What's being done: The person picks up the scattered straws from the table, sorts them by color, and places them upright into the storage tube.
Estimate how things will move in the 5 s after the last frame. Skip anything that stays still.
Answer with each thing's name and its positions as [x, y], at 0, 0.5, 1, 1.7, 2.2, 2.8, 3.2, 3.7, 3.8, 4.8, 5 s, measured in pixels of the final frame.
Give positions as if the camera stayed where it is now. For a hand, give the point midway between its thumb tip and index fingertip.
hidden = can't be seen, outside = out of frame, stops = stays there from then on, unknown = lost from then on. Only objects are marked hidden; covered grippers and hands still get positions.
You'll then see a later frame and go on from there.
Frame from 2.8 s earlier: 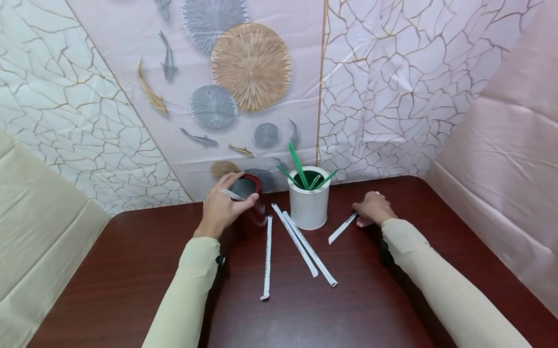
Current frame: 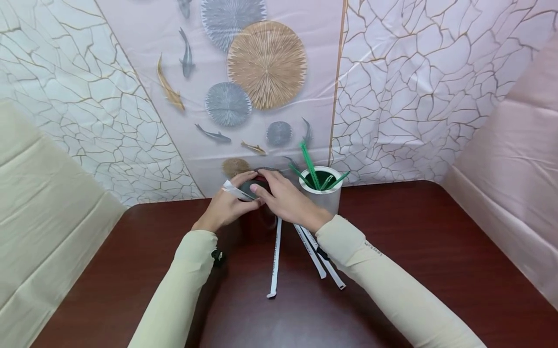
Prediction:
white paper-wrapped straw: [321, 253] [321, 253] [321, 253] [323, 251] [321, 244] [285, 142] [247, 151] [246, 181] [240, 190] stops
right hand: [261, 178] [306, 193] [324, 234] [325, 249] [320, 236] [289, 154] [256, 155] [257, 174] [257, 173] [306, 239] [307, 245]

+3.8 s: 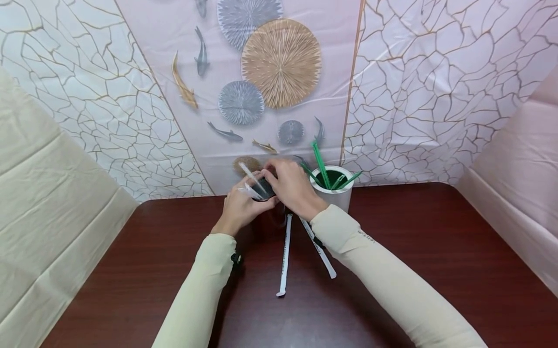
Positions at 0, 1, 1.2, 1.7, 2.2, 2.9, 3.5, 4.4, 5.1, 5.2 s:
white paper-wrapped straw: [316, 242] [316, 242] [313, 239] [314, 240] [321, 238] [288, 134] [264, 175] [269, 178] stops
right hand: [268, 172] [317, 239] [318, 245] [319, 244] [328, 242] [291, 150] [271, 179] [304, 211] [295, 244] [297, 242]

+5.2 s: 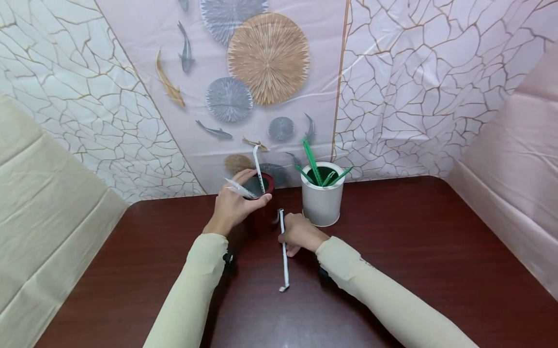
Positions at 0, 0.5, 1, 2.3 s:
white paper-wrapped straw: [284, 250] [290, 252] [280, 168] [259, 189]
right hand: [289, 240] [294, 240] [289, 171] [279, 183]

